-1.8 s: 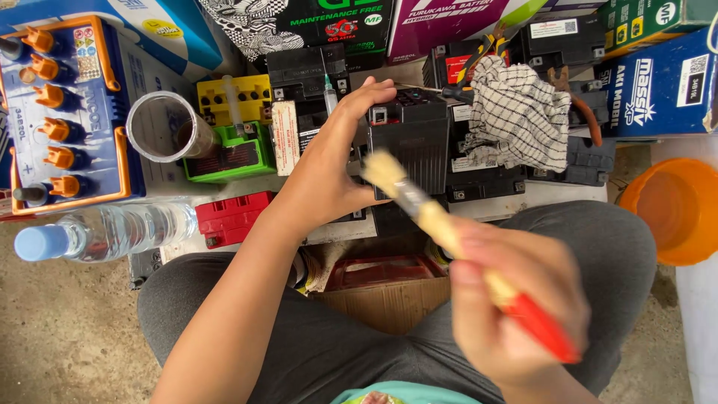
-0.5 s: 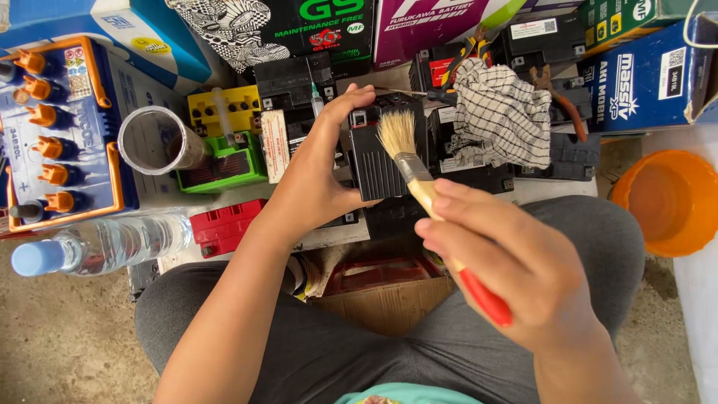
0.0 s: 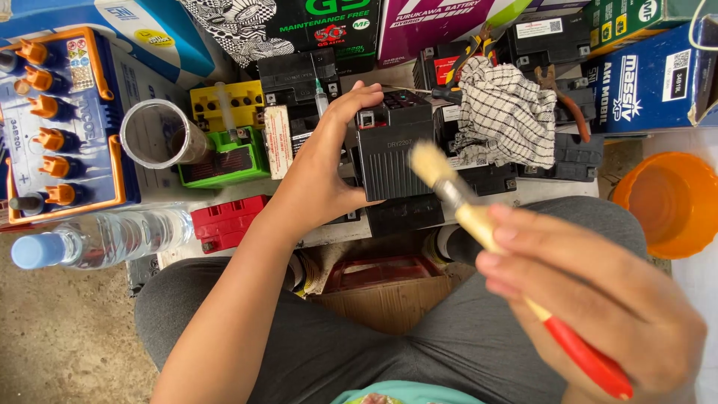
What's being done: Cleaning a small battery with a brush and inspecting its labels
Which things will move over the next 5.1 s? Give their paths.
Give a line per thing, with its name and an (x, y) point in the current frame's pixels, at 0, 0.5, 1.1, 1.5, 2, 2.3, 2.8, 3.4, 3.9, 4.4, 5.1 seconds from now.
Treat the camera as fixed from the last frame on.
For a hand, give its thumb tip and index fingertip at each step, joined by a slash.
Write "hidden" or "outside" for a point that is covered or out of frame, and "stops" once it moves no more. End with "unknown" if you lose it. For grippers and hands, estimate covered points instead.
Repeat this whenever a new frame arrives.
wooden paintbrush with red tip: (505, 254) (460, 273) (431, 222) (477, 284) (459, 281) (461, 262) (419, 260) (419, 285) (434, 228) (453, 252) (535, 191)
left hand: (398, 189)/(378, 99) (398, 188)/(380, 102) (392, 189)/(378, 93) (399, 191)/(380, 103) (389, 184)/(377, 99) (406, 196)/(377, 105) (399, 186)/(372, 102) (405, 192)/(367, 94) (400, 187)/(368, 98) (410, 190)/(360, 100) (417, 186)/(360, 106)
right hand: (480, 274)/(488, 259) (478, 312)/(441, 282) (442, 263)/(416, 235) (479, 318)/(453, 280) (454, 325)/(436, 285) (451, 287)/(445, 267) (435, 303)/(399, 268) (437, 317)/(403, 290) (432, 261)/(422, 234) (454, 265)/(450, 246) (542, 199)/(544, 184)

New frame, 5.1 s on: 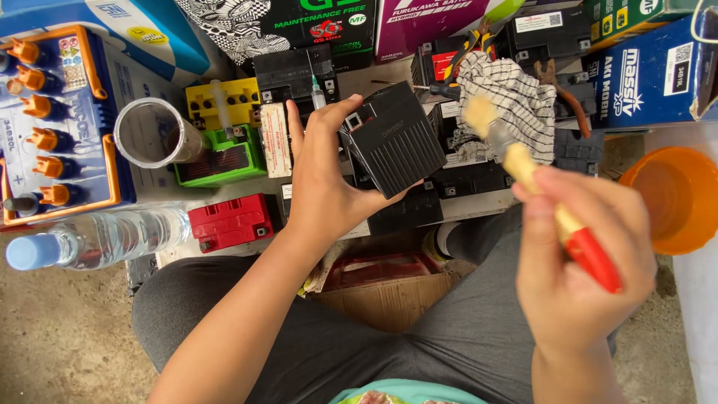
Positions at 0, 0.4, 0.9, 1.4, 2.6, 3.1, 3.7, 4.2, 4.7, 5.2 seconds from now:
wooden paintbrush with red tip: (535, 186) (562, 144) (485, 102) (486, 109) (489, 96) (549, 172) (522, 188) (489, 186) (492, 174) (451, 180)
small black battery: (393, 139) (398, 144) (407, 146) (407, 140) stops
left hand: (415, 183)/(356, 102) (417, 185)/(363, 102) (393, 178)/(374, 108) (403, 198)/(350, 86) (386, 176)/(376, 105) (388, 186)/(366, 101) (385, 182)/(356, 90) (384, 180)/(357, 88) (384, 183)/(360, 91) (384, 182)/(360, 93)
right hand: (542, 195)/(545, 179) (549, 195)/(584, 150) (385, 193)/(460, 107) (419, 176)/(479, 96) (446, 161)/(474, 89) (578, 220)/(581, 164) (545, 189)/(529, 176) (506, 188)/(501, 179) (513, 180)/(504, 173) (466, 192)/(464, 177)

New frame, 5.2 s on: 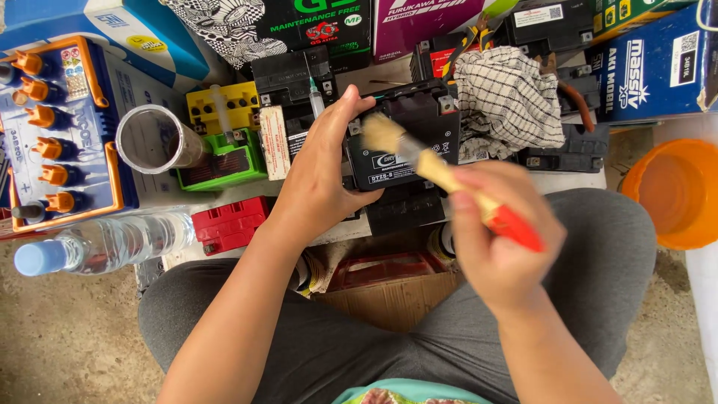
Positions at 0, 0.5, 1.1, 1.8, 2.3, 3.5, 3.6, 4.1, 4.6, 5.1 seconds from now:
wooden paintbrush with red tip: (447, 180) (420, 200) (435, 195) (447, 203) (427, 234) (465, 196) (426, 203) (525, 177) (525, 145) (461, 125)
left hand: (383, 182)/(354, 94) (385, 180)/(351, 91) (380, 184)/(347, 84) (382, 187)/(347, 86) (371, 175)/(348, 86) (385, 179)/(348, 83) (385, 180)/(350, 86) (384, 180)/(372, 103) (379, 180)/(374, 128) (385, 187)/(371, 136)
right hand: (463, 191)/(460, 176) (429, 214)/(429, 202) (448, 196)/(440, 188) (454, 204)/(448, 197) (429, 249)/(429, 233) (476, 212)/(479, 197) (432, 216)/(431, 203) (557, 200)/(552, 180) (544, 179)/(542, 153) (455, 162)/(455, 141)

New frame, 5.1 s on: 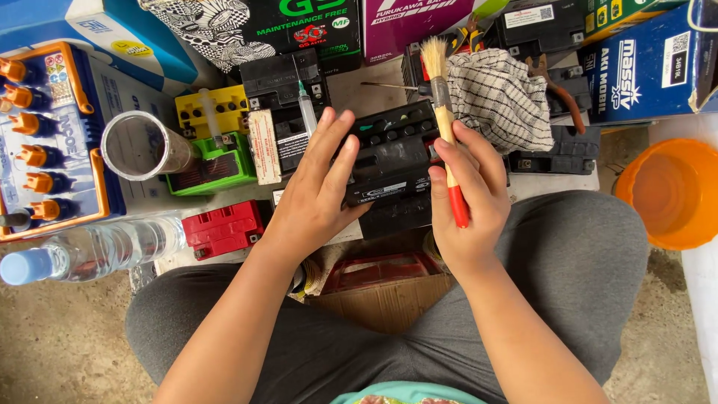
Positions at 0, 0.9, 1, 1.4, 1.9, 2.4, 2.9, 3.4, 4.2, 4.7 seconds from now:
wooden paintbrush with red tip: (445, 130) (449, 144) (471, 154) (512, 189) (538, 190) (523, 198) (415, 270) (390, 230) (370, 256) (382, 259)
small black battery: (393, 151) (387, 151) (387, 150) (381, 152) stops
left hand: (374, 191)/(354, 142) (384, 197)/(324, 106) (385, 194)/(325, 105) (377, 201)/(317, 100) (364, 197)/(319, 97) (363, 201)/(319, 96) (354, 207)/(316, 93) stops
right hand: (440, 167)/(439, 146) (450, 178)/(454, 154) (484, 189)/(488, 163) (545, 192)/(523, 181) (561, 187)/(551, 181) (545, 203)/(538, 190) (412, 290)/(409, 268) (383, 244)/(382, 227) (356, 281)/(359, 261) (379, 281)/(377, 263)

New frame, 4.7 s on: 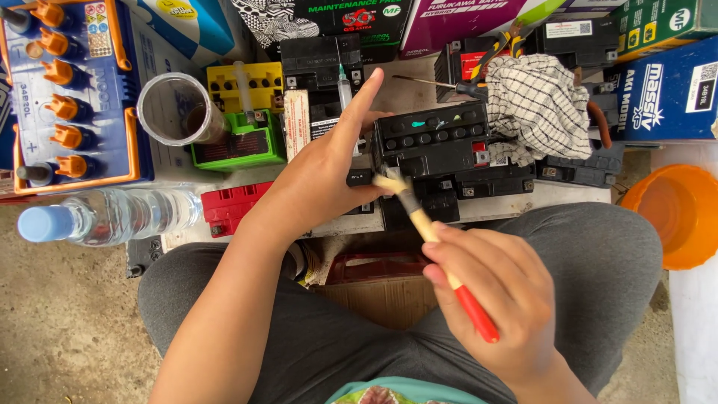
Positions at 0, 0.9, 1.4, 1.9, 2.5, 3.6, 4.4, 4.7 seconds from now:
wooden paintbrush with red tip: (435, 247) (545, 218) (502, 233) (479, 235) (542, 241) (359, 134) (296, 68) (288, 64)
small black battery: (431, 141) (434, 141) (433, 142) (434, 142) (434, 142) (411, 156) (425, 147) (427, 146)
left hand: (391, 197)/(376, 74) (390, 195)/(378, 74) (388, 194)/(380, 79) (390, 195)/(382, 79) (393, 193)/(386, 82) (362, 143)/(370, 96) (310, 83)/(314, 54) (310, 83)/(309, 57)
right hand: (430, 268)/(430, 250) (549, 227)/(546, 219) (502, 245)/(504, 232) (471, 249)/(473, 234) (552, 255)/(543, 239) (348, 146)/(361, 117) (418, 193)/(411, 106) (416, 191)/(411, 105)

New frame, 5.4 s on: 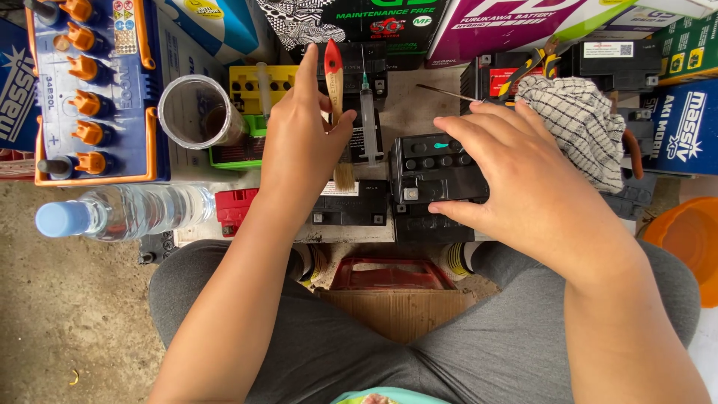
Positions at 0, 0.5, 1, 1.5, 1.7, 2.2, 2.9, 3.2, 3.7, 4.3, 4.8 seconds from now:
small black battery: (451, 168) (455, 168) (467, 171) (467, 171) (467, 171) (467, 171) (467, 171) (467, 171) (467, 171) (467, 107) (449, 78)
white battery cover strip with red text: (321, 127) (321, 127) (311, 129) (308, 133) (376, 132) (480, 157) (465, 149) (462, 149) (451, 151) (472, 92) (458, 64)
left hand: (348, 117)/(311, 49) (312, 130)/(298, 85) (313, 150)/(301, 96) (306, 162)/(281, 75) (354, 173)/(342, 78) (437, 184)/(493, 104) (418, 166)/(425, 111) (418, 164)/(416, 106) (416, 158)/(393, 85) (360, 116)/(332, 59) (365, 119)/(343, 68)
right hand: (434, 211)/(438, 123) (434, 211)/(438, 117) (454, 215)/(478, 74) (489, 202)/(523, 67) (499, 178)/(520, 75) (501, 178)/(495, 125) (496, 172)/(491, 127) (504, 156)/(490, 128) (436, 231)/(434, 114) (445, 159)/(455, 62) (427, 127)/(436, 38)

